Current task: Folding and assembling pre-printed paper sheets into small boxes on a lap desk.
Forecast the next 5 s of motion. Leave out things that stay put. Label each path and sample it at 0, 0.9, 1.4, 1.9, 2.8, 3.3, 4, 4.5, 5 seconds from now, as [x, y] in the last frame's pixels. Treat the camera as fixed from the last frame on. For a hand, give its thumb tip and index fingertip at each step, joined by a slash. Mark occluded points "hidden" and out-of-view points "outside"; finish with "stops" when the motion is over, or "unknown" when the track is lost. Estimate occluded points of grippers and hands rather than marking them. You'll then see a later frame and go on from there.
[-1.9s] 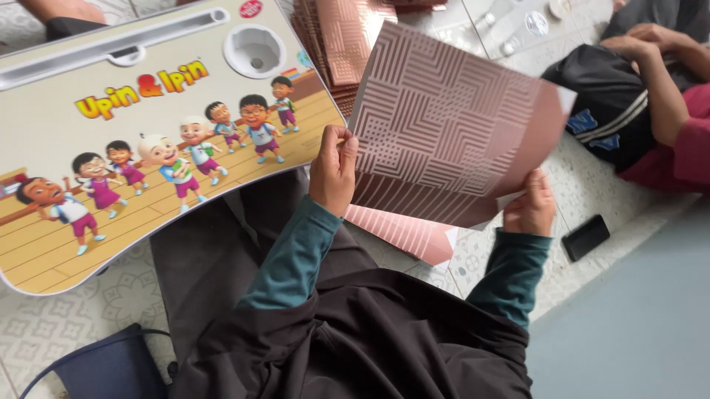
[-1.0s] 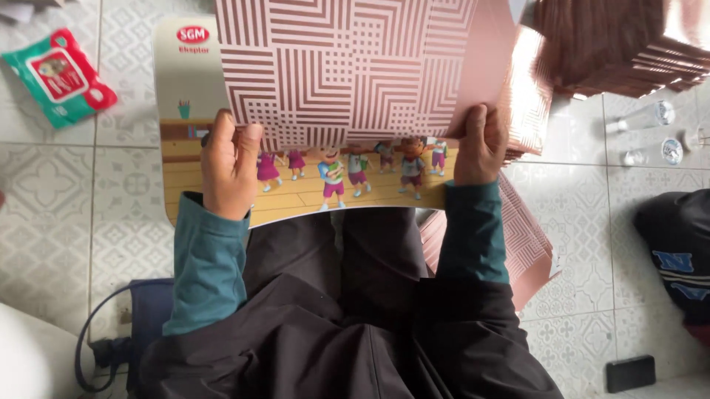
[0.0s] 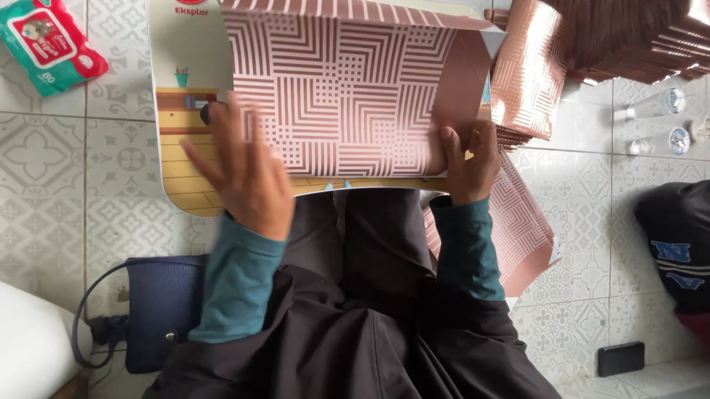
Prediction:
rose-gold patterned paper box sheet: [357, 91] [355, 102] [353, 87] [352, 95] [342, 95] [328, 91] [331, 87] [332, 91] [329, 97]
left hand: [264, 146]/[259, 107] [343, 174]/[342, 144] [353, 156]/[343, 123] [358, 174]/[351, 134] [309, 183]/[273, 144] [252, 174]/[251, 153] [250, 162]/[256, 169] [270, 192]/[265, 171] [251, 189]/[265, 176]
right hand: [442, 130]/[462, 130] [384, 177]/[378, 166] [382, 168]/[377, 146] [360, 182]/[353, 159] [409, 173]/[417, 141] [351, 173]/[351, 146] [318, 175]/[308, 155] [323, 179]/[312, 160] [275, 207]/[266, 174]

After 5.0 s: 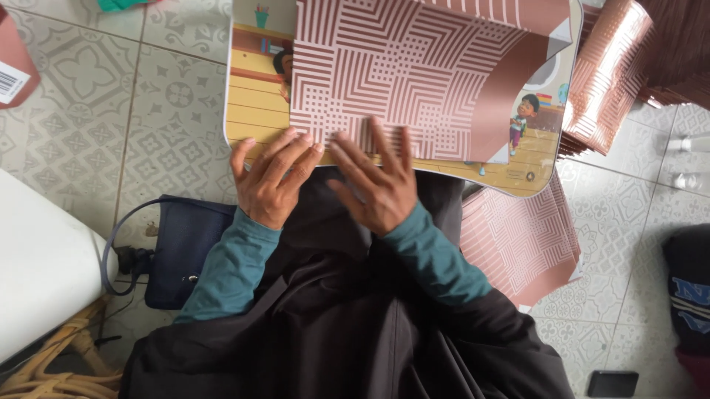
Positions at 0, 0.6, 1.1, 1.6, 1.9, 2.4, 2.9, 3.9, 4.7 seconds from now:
rose-gold patterned paper box sheet: [413, 75] [404, 84] [406, 71] [413, 68] [417, 65] [407, 91] [399, 85] [400, 84] [444, 58]
left hand: [308, 155]/[325, 145] [314, 153]/[328, 146] [319, 150]/[333, 142] [382, 174]/[369, 144] [399, 121]/[409, 91] [414, 149]/[405, 102] [408, 149]/[410, 100] [411, 142]/[413, 97] [340, 124]/[255, 74]
right hand: [327, 179]/[328, 144] [442, 175]/[442, 152] [483, 174]/[487, 153] [407, 165]/[411, 138] [418, 175]/[410, 158] [399, 156]/[406, 115] [404, 14]/outside [512, 22]/[519, 2] [597, 32]/[604, 36]

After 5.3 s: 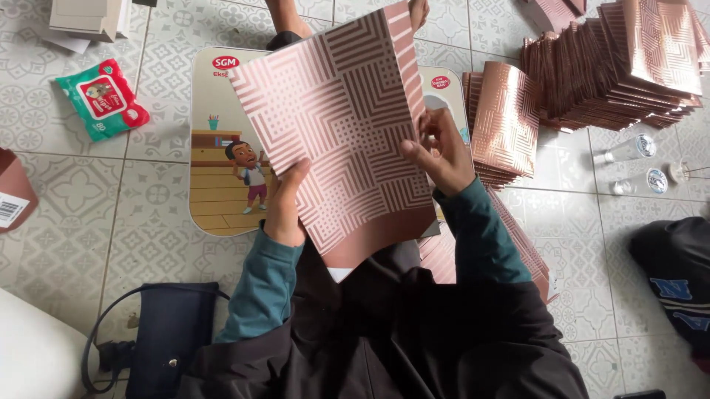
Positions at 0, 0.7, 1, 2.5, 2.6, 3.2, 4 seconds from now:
left hand: [314, 156]/[301, 143] [321, 158]/[296, 123] [323, 155]/[296, 124] [330, 173]/[303, 129] [332, 172]/[303, 129] [328, 161]/[294, 126] [324, 165]/[293, 132]
right hand: [402, 147]/[418, 130] [389, 109]/[389, 78] [342, 137]/[319, 105] [306, 124]/[293, 98] [307, 124]/[293, 97] [316, 122]/[299, 99] [307, 125]/[293, 99]

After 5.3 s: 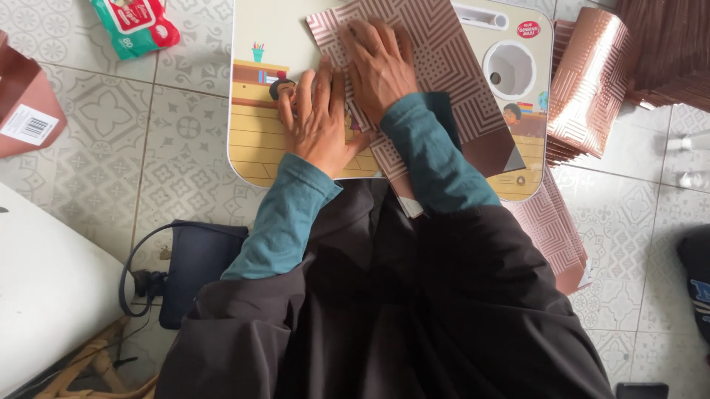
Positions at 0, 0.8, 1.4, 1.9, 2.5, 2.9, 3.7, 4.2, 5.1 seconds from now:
rose-gold patterned paper box sheet: [413, 94] [406, 99] [415, 103] [407, 96] [401, 87] [398, 84] [390, 88] [392, 88] [399, 141]
left hand: [367, 134]/[336, 76] [377, 140]/[357, 84] [374, 138]/[356, 83] [415, 95]/[411, 51] [408, 97]/[406, 50] [411, 95]/[400, 46] [409, 91]/[393, 48] [411, 90]/[423, 46] [412, 137]/[407, 96]
right hand: [351, 62]/[344, 29] [383, 131]/[374, 101] [402, 192]/[410, 160] [412, 201]/[418, 184] [423, 56]/[445, 32] [419, 67]/[418, 44] [390, 3]/outside [445, 122]/[447, 95] [445, 229]/[449, 216]

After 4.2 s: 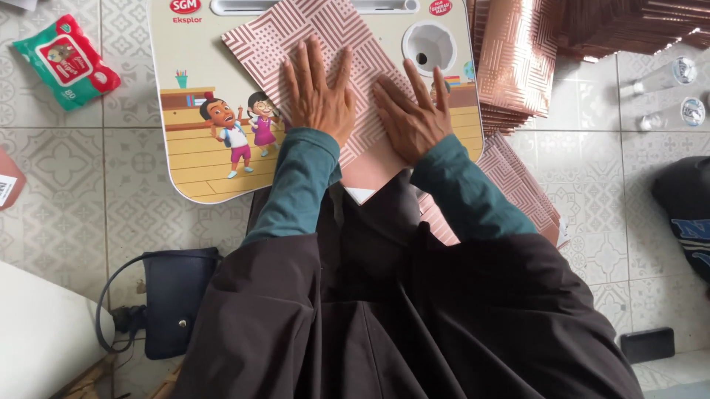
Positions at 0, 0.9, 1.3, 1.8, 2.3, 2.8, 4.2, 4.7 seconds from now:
rose-gold patterned paper box sheet: [327, 89] [343, 136] [403, 296] [397, 309] [387, 361] [402, 301] [403, 247] [404, 252]
left hand: [349, 88]/[347, 45] [357, 130]/[342, 92] [416, 379]/[390, 255] outside/[462, 373] outside/[398, 369] outside [371, 337]/[363, 324] [372, 324]/[370, 314]
right hand: [382, 109]/[377, 84] [406, 210]/[408, 196] [477, 350]/[471, 311] [445, 364]/[432, 300] outside/[448, 380] [444, 361]/[380, 353] [393, 327]/[392, 300] [381, 325]/[381, 328]

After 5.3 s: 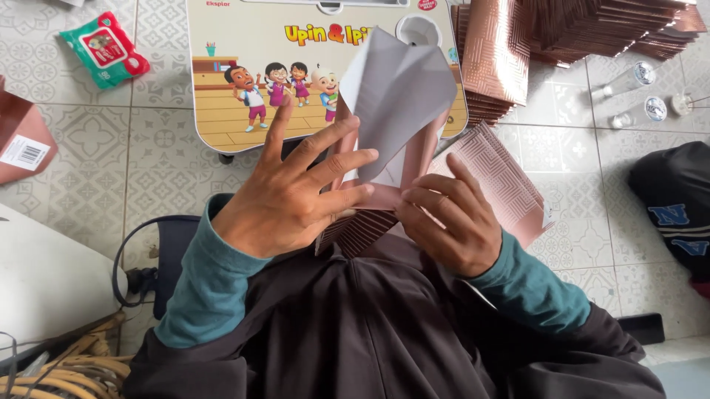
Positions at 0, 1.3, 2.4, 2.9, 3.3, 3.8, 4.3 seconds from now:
rose-gold patterned paper box sheet: [388, 139] [379, 157] [389, 177] [382, 215] [381, 217] [380, 216] [374, 219]
left hand: [354, 198]/[367, 185] [374, 202]/[368, 209] [361, 220]/[356, 189] [355, 190]/[372, 179] [358, 194]/[372, 185] [353, 191]/[371, 179] [350, 189]/[362, 182]
right hand: [399, 212]/[400, 204] [407, 205]/[412, 190] [406, 217]/[407, 213] [419, 185]/[421, 153] [402, 176]/[401, 161] [403, 168]/[402, 165] [366, 176]/[368, 180]

